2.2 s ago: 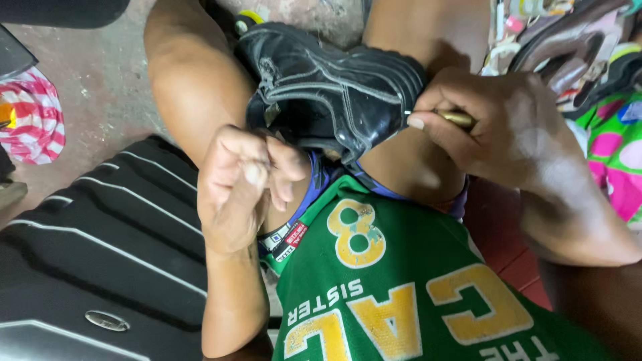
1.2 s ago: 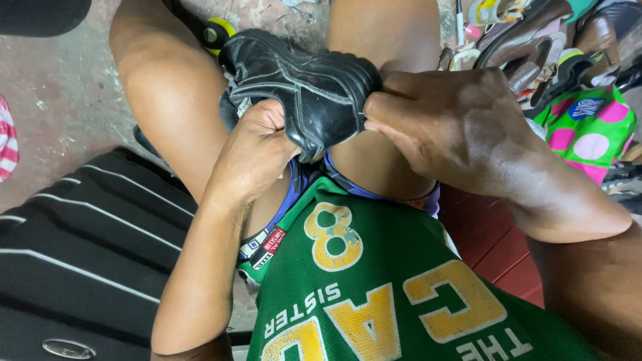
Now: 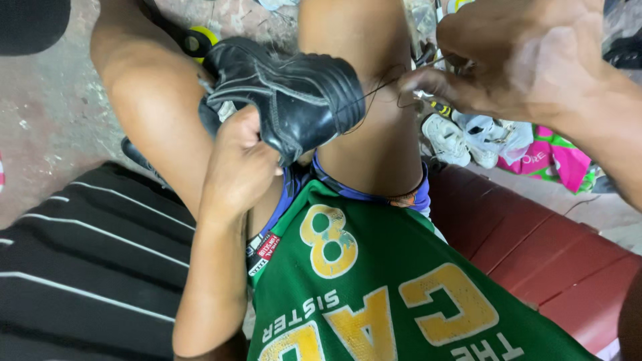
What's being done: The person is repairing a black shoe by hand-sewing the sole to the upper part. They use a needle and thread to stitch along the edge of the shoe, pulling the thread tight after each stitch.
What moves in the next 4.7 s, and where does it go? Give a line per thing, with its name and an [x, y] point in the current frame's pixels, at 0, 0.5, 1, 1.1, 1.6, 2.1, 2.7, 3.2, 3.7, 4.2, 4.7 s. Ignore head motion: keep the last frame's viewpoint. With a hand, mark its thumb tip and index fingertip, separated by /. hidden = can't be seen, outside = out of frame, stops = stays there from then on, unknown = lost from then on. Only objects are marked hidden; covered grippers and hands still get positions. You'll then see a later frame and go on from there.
black leather shoe: [283, 98] [301, 83] [331, 69] [322, 69] [322, 68] [322, 68] [322, 68] [322, 68] [302, 96] [287, 95] [288, 102]
brass-handled stitching awl: [441, 62] [440, 109] [440, 105] [441, 105] [467, 108] [493, 111] [369, 68] [432, 106] [401, 117] [381, 108] [401, 96]
black sewing thread: [379, 88] [380, 99] [393, 99] [387, 99] [382, 108] [397, 129] [371, 156] [382, 150] [358, 41] [243, 186] [375, 30]
left hand: [289, 131]/[299, 129] [372, 152]/[363, 120] [388, 130]/[373, 109] [393, 117]/[381, 99] [335, 110]/[329, 104] [340, 130]/[332, 55] [384, 164]/[330, 48] [407, 152]/[360, 36] [267, 146]/[276, 133] [212, 150]/[209, 195] [292, 146]/[282, 125]
right hand: [412, 87]/[478, 64] [402, 124]/[454, 103] [394, 113]/[442, 100] [396, 115]/[444, 102] [380, 157]/[382, 95] [470, 130]/[473, 121] [385, 116]/[391, 94] [451, 94]/[447, 68] [372, 162]/[371, 87] [335, 138]/[351, 79] [348, 129]/[365, 84]

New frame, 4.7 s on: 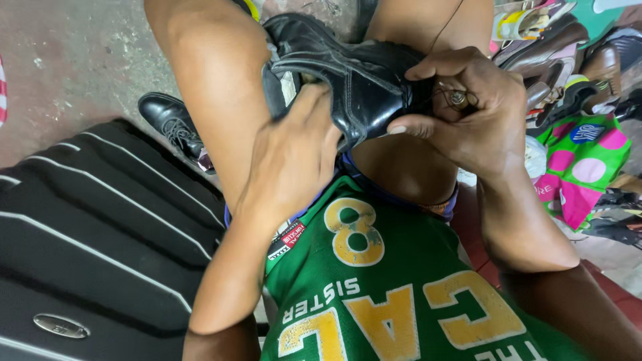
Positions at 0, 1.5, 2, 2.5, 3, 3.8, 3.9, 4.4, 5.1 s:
black leather shoe: [343, 82] [352, 82] [339, 86] [339, 86] [343, 83] [342, 69] [341, 71] [345, 73] [352, 73]
brass-handled stitching awl: [456, 98] [476, 121] [451, 82] [508, 87] [526, 103] [427, 112] [402, 93] [408, 53] [463, 102]
black sewing thread: [446, 25] [449, 108] [284, 146] [441, 109] [452, 115] [234, 120] [241, 118] [229, 129] [243, 119]
left hand: [337, 128]/[333, 105] [353, 118]/[350, 117] [258, 145]/[252, 150] [172, 143]/[175, 148] [342, 118]/[333, 122] [351, 133]/[360, 121] [356, 121]/[360, 111] [361, 116]/[366, 111] [341, 139]/[348, 130]
right hand: [392, 123]/[421, 79] [453, 154]/[455, 76] [444, 98]/[455, 79] [489, 104]/[494, 91] [491, 113]/[502, 106] [391, 122]/[403, 118] [372, 102]/[389, 102] [370, 60]/[386, 62] [426, 103]/[434, 116]

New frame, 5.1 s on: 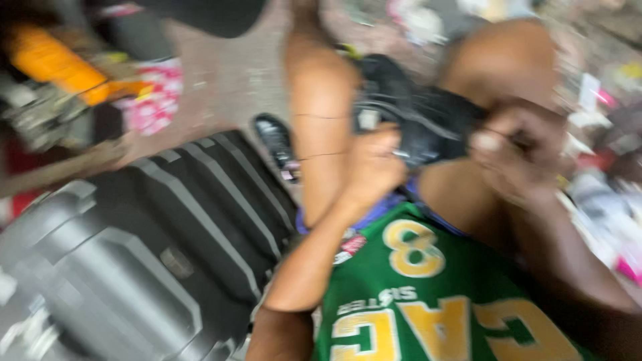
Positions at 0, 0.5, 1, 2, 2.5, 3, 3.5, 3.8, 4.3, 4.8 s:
black leather shoe: [413, 112] [395, 116] [391, 112] [380, 107] [375, 114] [395, 114] [397, 112] [384, 110] [387, 107] [389, 110]
brass-handled stitching awl: [514, 138] [605, 134] hidden hidden hidden [482, 139] [468, 130] [438, 132] stops
black sewing thread: [319, 135] [497, 133] [478, 137] [289, 135] [278, 126] [289, 145] [306, 131] [297, 121] [322, 119] [323, 119]
left hand: [397, 167]/[404, 159] [395, 155]/[408, 139] [388, 153]/[396, 147] [393, 153]/[390, 148] [291, 162]/[302, 165] [361, 175]/[345, 149] [290, 161]/[303, 168] [377, 126]/[380, 138] [400, 148]/[407, 141] [402, 150]/[405, 152]
right hand: [477, 137]/[485, 150] outside/[611, 130] [536, 147]/[524, 141] [461, 164]/[443, 142] [438, 145]/[453, 137] [455, 143]/[470, 134] [460, 135]/[476, 131] [440, 142]/[462, 135] [440, 143]/[470, 143] [440, 146]/[464, 141]

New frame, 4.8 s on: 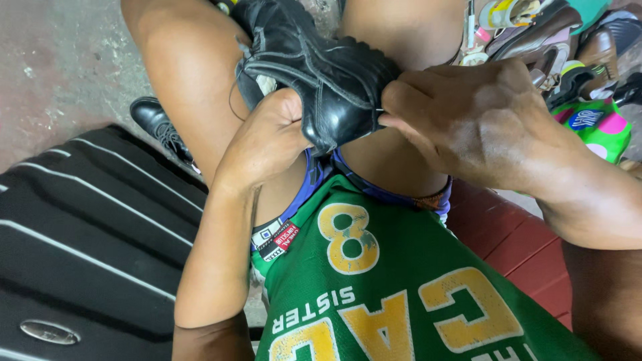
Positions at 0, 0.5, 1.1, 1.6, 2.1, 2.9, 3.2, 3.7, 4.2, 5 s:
black leather shoe: [316, 75] [314, 73] [312, 80] [321, 62] [317, 76] [317, 76] [317, 76] [317, 76] [319, 74] [322, 71]
brass-handled stitching awl: [383, 110] [392, 98] [483, 77] [479, 109] [446, 127] hidden hidden [450, 129] [420, 100] [411, 106]
black sewing thread: [232, 100] [228, 94] [413, 96] [438, 100] [407, 133] [495, 151] [405, 146] [456, 16] [428, 14] [434, 4]
left hand: [340, 127]/[344, 127] [339, 116]/[338, 119] [305, 124]/[306, 109] [416, 119]/[419, 101] [364, 98]/[351, 69] [513, 166]/[513, 68] [427, 156]/[400, 49] [323, 139]/[334, 114] [328, 121]/[335, 113] [269, 133]/[268, 105]
right hand: [385, 122]/[413, 113] [413, 106]/[420, 88] [444, 98]/[490, 80] [433, 120]/[482, 98] [413, 140]/[419, 119] [467, 131]/[468, 114] [484, 132]/[482, 114] [444, 117]/[425, 92] [362, 140]/[385, 78] [359, 139]/[379, 80]

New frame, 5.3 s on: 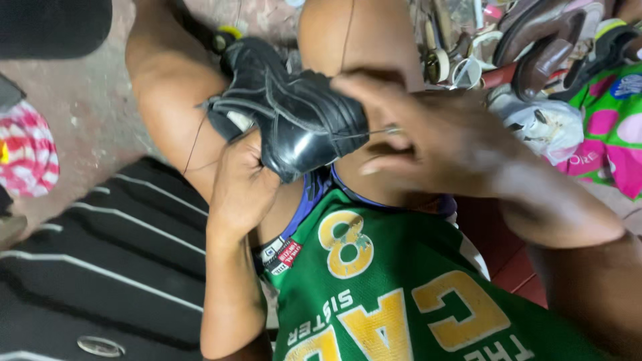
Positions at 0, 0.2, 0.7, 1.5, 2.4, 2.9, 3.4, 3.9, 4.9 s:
black leather shoe: [286, 105] [291, 109] [294, 108] [282, 106] [277, 113] [282, 110] [288, 104] [279, 102] [270, 112]
brass-handled stitching awl: [391, 130] [420, 99] [388, 104] [375, 113] [339, 100] [525, 95] [373, 126] [345, 145] [356, 134]
black sewing thread: [347, 38] [352, 46] [343, 52] [314, 104] [292, 94] [400, 109] [190, 155] stops
left hand: [298, 148]/[302, 141] [298, 150]/[301, 146] [297, 149]/[298, 147] [293, 151]/[300, 151] [292, 158]/[301, 150] [295, 163]/[303, 140] [306, 169]/[310, 144] [308, 170]/[314, 147] [299, 161]/[297, 145]
right hand: [375, 171]/[357, 90] [408, 124]/[381, 51] [384, 117]/[384, 106] [351, 129]/[360, 136] [299, 100]/[326, 105] [538, 46]/[517, 80] [415, 147]/[394, 132] [380, 155]/[350, 134] [360, 156]/[349, 148]

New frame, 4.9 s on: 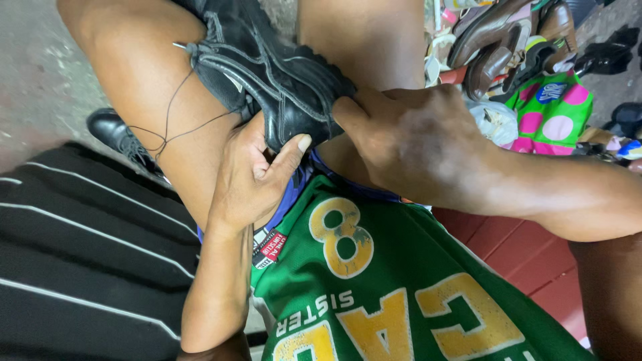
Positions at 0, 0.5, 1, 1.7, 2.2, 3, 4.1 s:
black leather shoe: [273, 78] [281, 74] [305, 74] [292, 67] [295, 67] [289, 66] [302, 52]
brass-handled stitching awl: [378, 109] [382, 103] [422, 96] [380, 105] [383, 100] [387, 93] [457, 99]
black sewing thread: [166, 135] [148, 139] [168, 152] [180, 119] [192, 108] [191, 106] [421, 97]
left hand: [306, 138]/[305, 119] [205, 179]/[212, 174] [294, 175]/[266, 158] [270, 99]/[286, 109] [327, 125]/[333, 123] [325, 117]/[327, 115] [407, 113]/[409, 84]
right hand: [376, 134]/[367, 124] [369, 107]/[384, 93] [397, 104]/[410, 90] [382, 113]/[406, 107] [406, 117]/[398, 113] [387, 109]/[424, 87] [426, 121]/[471, 94]

